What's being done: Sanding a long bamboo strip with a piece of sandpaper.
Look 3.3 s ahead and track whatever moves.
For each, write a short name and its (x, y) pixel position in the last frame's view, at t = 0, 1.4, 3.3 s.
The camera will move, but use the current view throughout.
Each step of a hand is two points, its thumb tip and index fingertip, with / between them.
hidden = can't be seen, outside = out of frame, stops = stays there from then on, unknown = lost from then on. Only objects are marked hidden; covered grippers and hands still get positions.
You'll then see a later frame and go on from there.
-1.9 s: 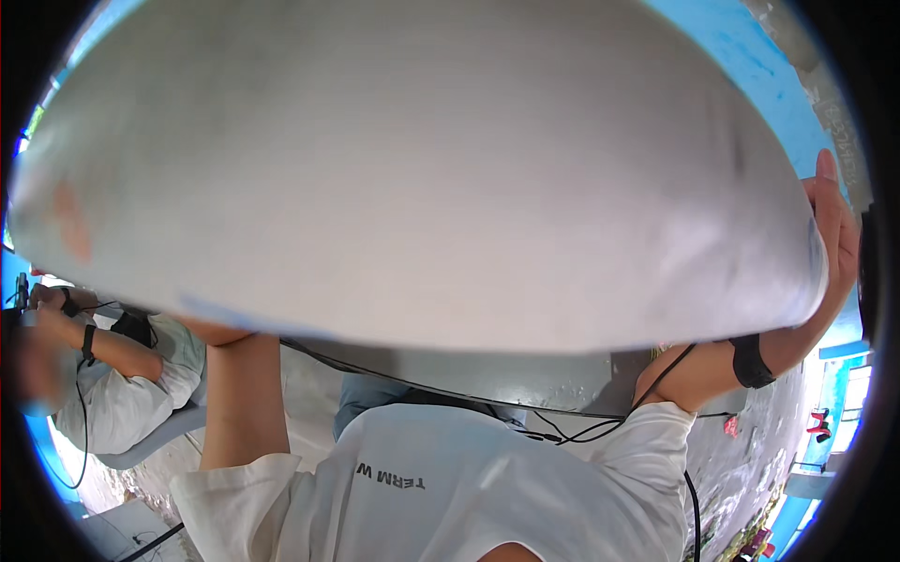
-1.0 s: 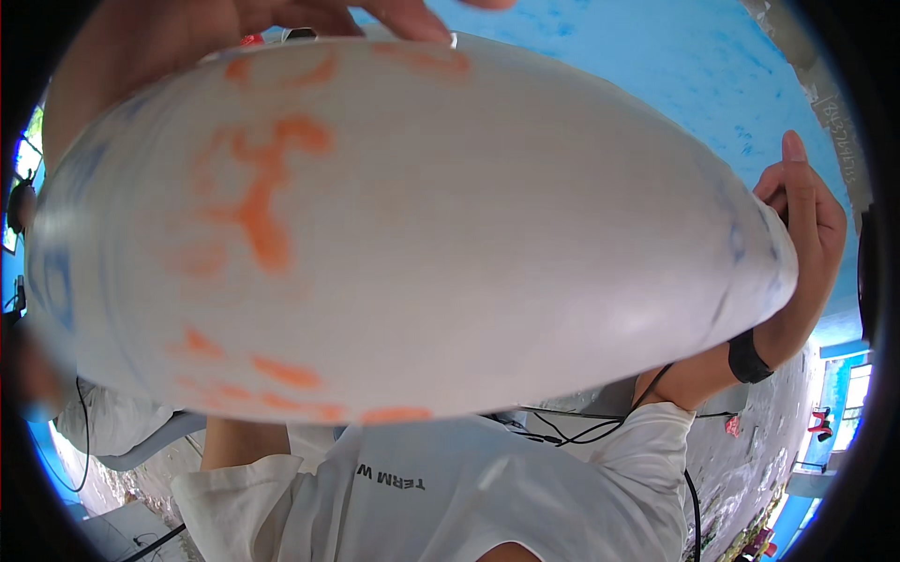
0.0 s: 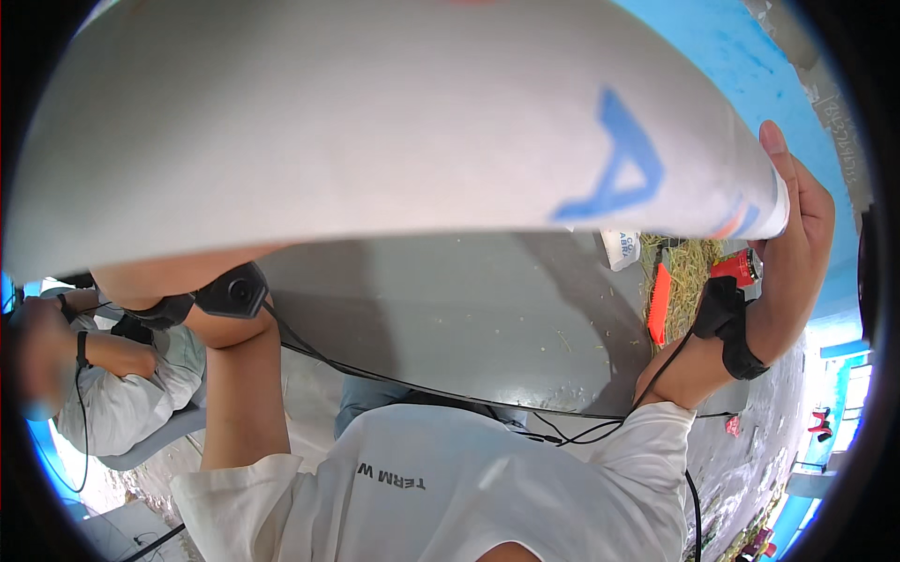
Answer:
left hand: (327, 247)/(355, 35) (281, 230)/(331, 55) (231, 188)/(274, 38)
right hand: (765, 132)/(742, 179) (724, 122)/(705, 182) unknown

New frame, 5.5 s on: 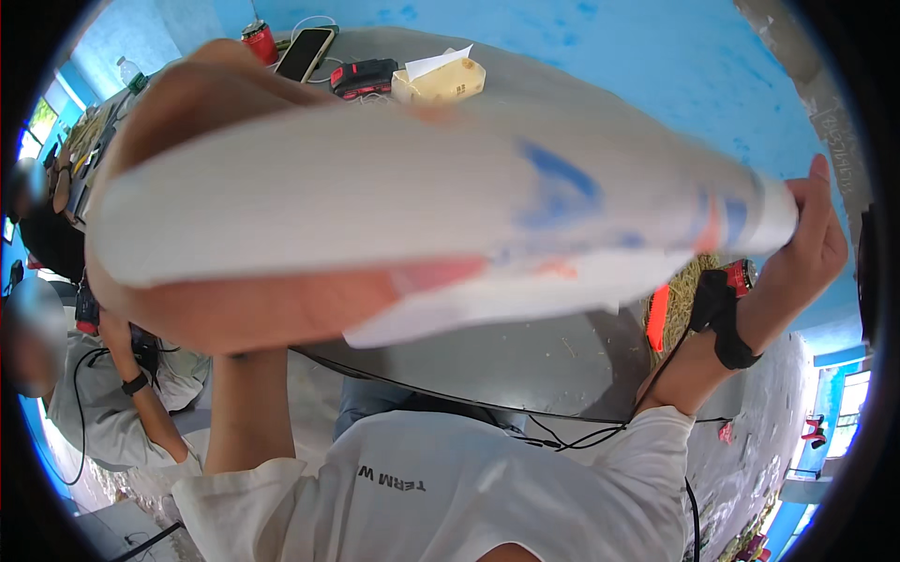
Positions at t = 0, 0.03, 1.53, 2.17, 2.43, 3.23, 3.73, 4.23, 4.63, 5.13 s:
long green bamboo strip: (100, 273) (100, 274) (688, 177) (695, 165) (707, 166) (384, 137) (484, 104) (423, 143) (693, 167) (612, 190)
large white-backed sandpaper sheet: (464, 211) (464, 253) (505, 208) (501, 187) (506, 177) (552, 210) (574, 166) (583, 182) (595, 125) (507, 233)
left hand: (367, 264)/(382, 197) (369, 263)/(384, 199) (418, 193)/(418, 166) (382, 185)/(374, 149) (418, 147)/(397, 124) (475, 234)/(477, 203) (501, 181)/(538, 153) (512, 200)/(514, 173) (493, 48)/outside (529, 206)/(569, 163)
right hand: (806, 156)/(772, 190) (802, 159)/(768, 192) (724, 111)/(700, 168) (727, 102)/(701, 163) (741, 106)/(714, 166) (759, 112)/(737, 162) (763, 114)/(742, 161) (746, 109)/(723, 155) (745, 122)/(726, 173) (640, 172)/(654, 207)

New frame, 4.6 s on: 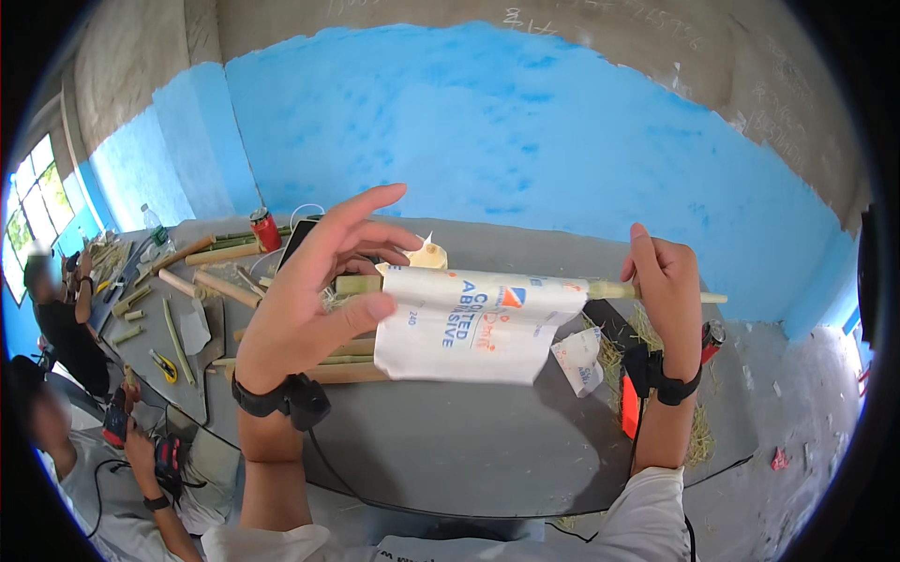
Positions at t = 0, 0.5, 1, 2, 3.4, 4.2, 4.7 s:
long green bamboo strip: (602, 289) (528, 340) (574, 314) (555, 316) (597, 400) (528, 373) (522, 359)
large white-backed sandpaper sheet: (471, 323) (458, 388) (425, 379) (425, 368) (425, 375) (412, 347) (412, 358)
left hand: (402, 306)/(387, 187) (470, 367)/(493, 330) (452, 331)/(444, 313) (455, 303)/(423, 316) (445, 328)/(427, 328) (429, 266)/(399, 296) (442, 291)/(407, 326)
right hand: (636, 229)/(634, 278) (542, 322)/(568, 338) (634, 261)/(649, 295) (620, 253)/(638, 299) (672, 259)/(650, 323) (552, 331)/(585, 350) (544, 322)/(577, 340)

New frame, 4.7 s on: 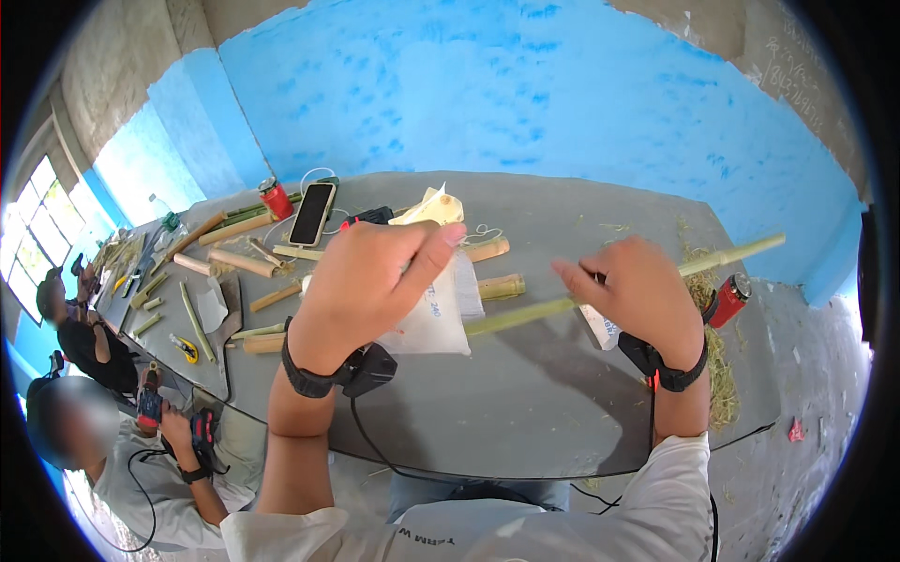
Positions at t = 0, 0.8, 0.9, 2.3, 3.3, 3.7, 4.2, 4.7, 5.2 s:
long green bamboo strip: (543, 309) (571, 261) (570, 258) (579, 270) (583, 265) (584, 259) (590, 255) (582, 248) (577, 242)
large white-backed sandpaper sheet: (425, 312) (466, 309) (473, 300) (480, 324) (490, 321) (495, 325) (502, 313) (488, 300) (481, 291)
left hand: (452, 238)/(419, 278) (502, 283)/(475, 279) (499, 280)/(472, 276) (489, 288)/(445, 293) (511, 282)/(470, 289) (506, 273)/(470, 286) (504, 268)/(469, 280) (494, 262)/(458, 266) (478, 247)/(459, 246)
right hand: (565, 269)/(600, 288) (585, 216)/(623, 260) (595, 211)/(631, 257) (628, 200)/(654, 242) (617, 186)/(644, 241) (643, 181)/(650, 235) (647, 177)/(649, 234) (657, 178)/(672, 223) (683, 164)/(684, 218)

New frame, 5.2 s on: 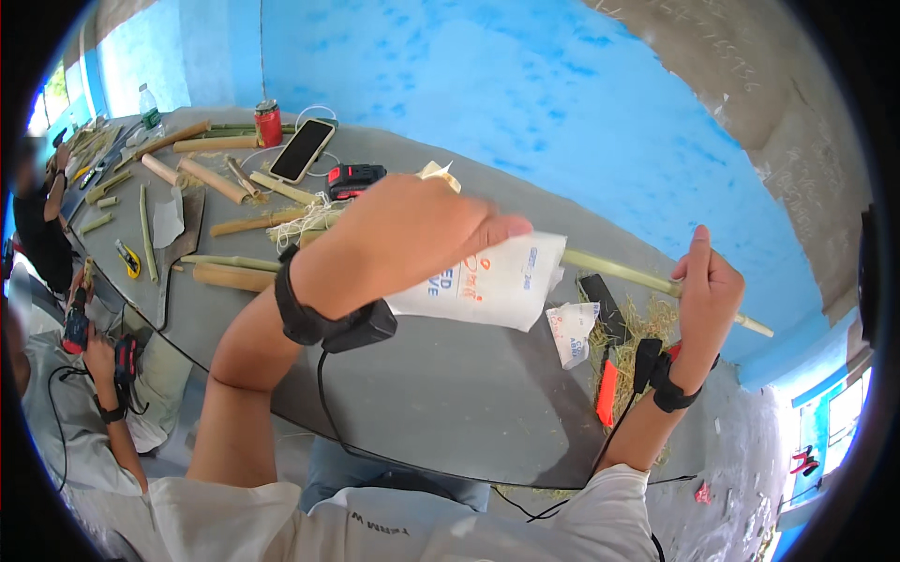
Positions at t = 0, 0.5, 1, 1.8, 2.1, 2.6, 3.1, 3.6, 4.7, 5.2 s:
long green bamboo strip: (591, 263) (599, 286) (594, 261) (578, 253) (585, 252) (584, 268) (581, 253) (586, 261) (596, 256) (594, 276)
large white-backed sandpaper sheet: (485, 281) (497, 310) (467, 268) (459, 265) (462, 257) (485, 286) (474, 258) (484, 267) (469, 263) (499, 312)
left hand: (499, 236)/(472, 229) (502, 257)/(472, 249) (490, 215)/(450, 228) (464, 227)/(458, 217) (473, 224)/(463, 225) (491, 238)/(462, 232) (474, 195)/(438, 193) (504, 229)/(464, 228) (489, 242)/(467, 238) (501, 251)/(475, 243)
right hand: (700, 228)/(683, 273) (640, 236)/(652, 280) (661, 214)/(656, 264) (636, 220)/(639, 269) (655, 219)/(650, 265) (629, 222)/(635, 273) (653, 225)/(651, 269) (648, 216)/(641, 263) (642, 226)/(641, 269) (627, 221)/(637, 270)

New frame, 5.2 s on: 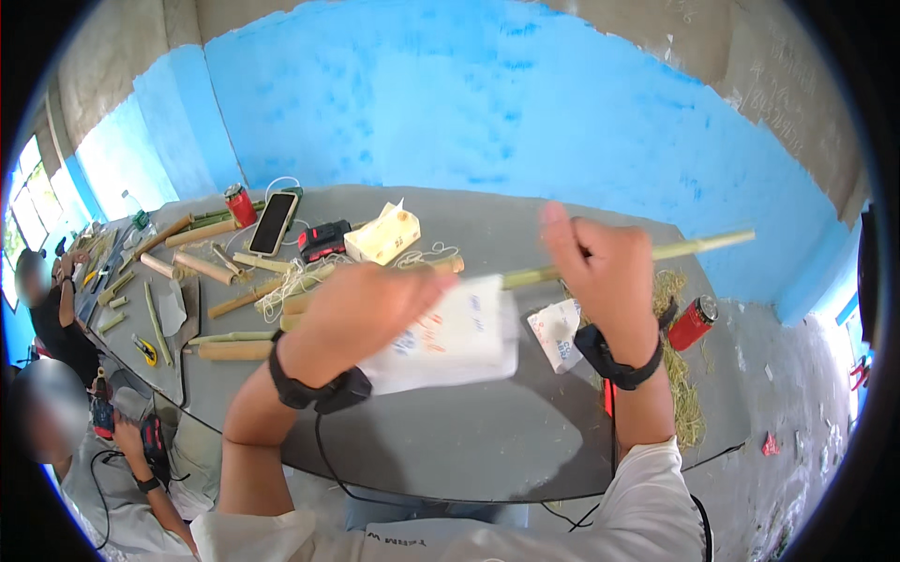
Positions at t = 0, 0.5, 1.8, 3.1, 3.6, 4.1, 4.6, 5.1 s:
long green bamboo strip: (532, 277) (564, 286) (418, 452) (464, 460) (456, 457) (457, 458) (459, 455) (453, 451)
large white-backed sandpaper sheet: (443, 337) (450, 340) (313, 443) (339, 439) (319, 426) (320, 430) (322, 429) (357, 450)
left hand: (426, 279)/(406, 277) (451, 302)/(411, 314) (304, 451)/(295, 440) (312, 422)/(311, 423) (283, 414)/(293, 411) (284, 416)/(292, 412) (286, 409)/(293, 410) (330, 420)/(317, 436)
right hand: (552, 207)/(584, 255) (549, 221)/(585, 271) (521, 454)/(545, 441) (540, 452)/(542, 461) (537, 452)/(538, 466) (537, 452)/(538, 462) (525, 451)/(531, 462) (477, 440)/(495, 461)

